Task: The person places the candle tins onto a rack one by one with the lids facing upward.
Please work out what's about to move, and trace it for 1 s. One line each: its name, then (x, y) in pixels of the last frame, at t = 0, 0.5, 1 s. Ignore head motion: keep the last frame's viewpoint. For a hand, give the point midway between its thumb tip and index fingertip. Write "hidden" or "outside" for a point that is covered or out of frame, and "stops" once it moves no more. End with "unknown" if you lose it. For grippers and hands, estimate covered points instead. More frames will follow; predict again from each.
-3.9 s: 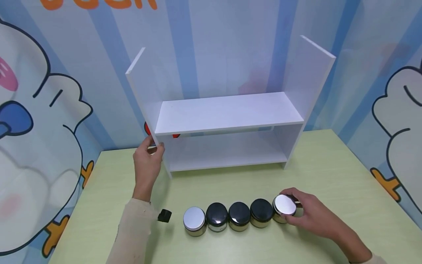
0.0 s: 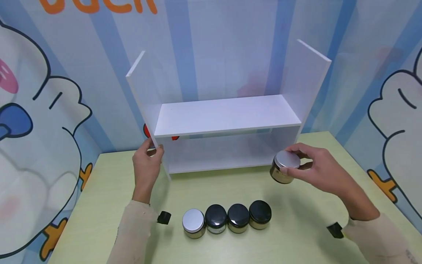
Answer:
candle tin with silver lid: (285, 166) (286, 158) (288, 151)
right hand: (277, 160) (279, 152) (281, 145)

